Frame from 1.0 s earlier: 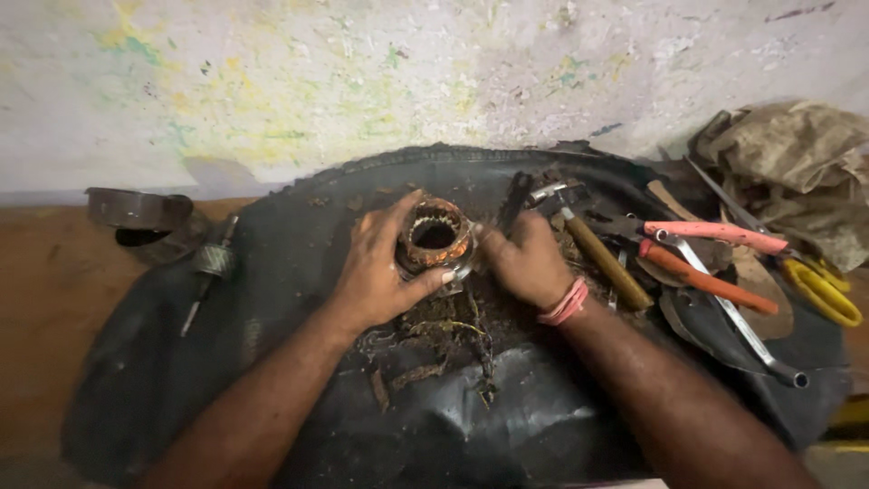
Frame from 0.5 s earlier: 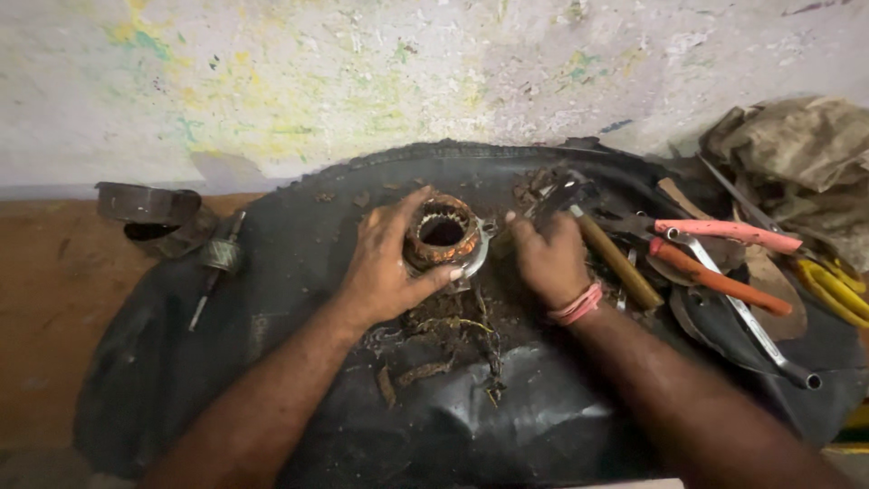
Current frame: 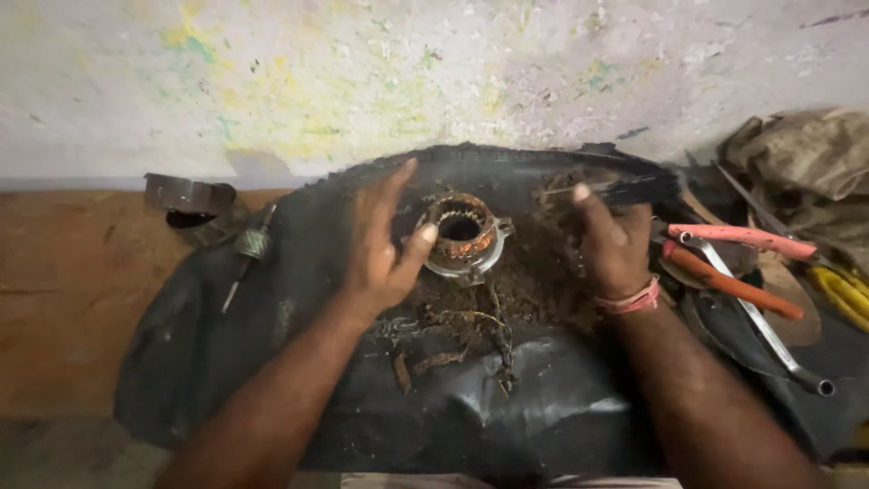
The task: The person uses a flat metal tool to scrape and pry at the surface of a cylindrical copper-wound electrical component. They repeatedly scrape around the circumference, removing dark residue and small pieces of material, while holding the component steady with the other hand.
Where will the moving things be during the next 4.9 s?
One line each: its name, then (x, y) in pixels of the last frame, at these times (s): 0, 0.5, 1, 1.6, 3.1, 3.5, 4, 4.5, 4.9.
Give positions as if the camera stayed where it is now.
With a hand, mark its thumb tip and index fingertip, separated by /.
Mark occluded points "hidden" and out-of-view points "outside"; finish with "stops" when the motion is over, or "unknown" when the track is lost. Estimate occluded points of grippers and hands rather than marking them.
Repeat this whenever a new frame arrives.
flat metal scraping tool with dark handle: (611, 192) (547, 211) (477, 250) hidden hidden hidden hidden hidden hidden
copper-wound motor stator: (460, 235) (460, 235) (460, 235) (449, 236) (446, 244) (441, 243) stops
left hand: (433, 230)/(415, 169) (490, 238)/(482, 228) (448, 274)/(461, 232) (420, 305)/(442, 281) (433, 340)/(450, 295) (415, 333)/(425, 294) (422, 328)/(438, 295) (427, 320)/(443, 291) (386, 313)/(402, 282)
right hand: (578, 196)/(573, 198) (540, 211)/(540, 209) (469, 278)/(468, 273) (479, 287)/(473, 214) (461, 295)/(466, 228) stops

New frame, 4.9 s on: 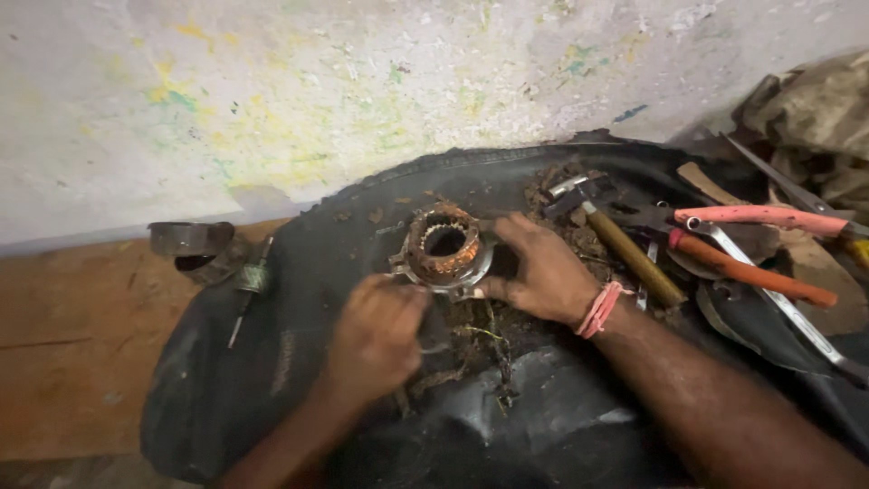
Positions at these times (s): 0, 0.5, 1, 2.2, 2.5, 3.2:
flat metal scraping tool with dark handle: hidden (352, 264) (382, 235) (394, 249) (394, 249) (407, 213)
copper-wound motor stator: (445, 249) (452, 244) (462, 246) (475, 249) (475, 249) (481, 253)
left hand: (408, 324)/(420, 291) (377, 264)/(377, 263) (400, 242)/(396, 241) (426, 260)/(417, 258) (422, 259)/(419, 251) (422, 208)/(419, 196)
right hand: (481, 291)/(483, 226) (485, 287)/(484, 222) (498, 292)/(498, 222) (510, 292)/(513, 223) (510, 291)/(522, 225) (521, 293)/(527, 223)

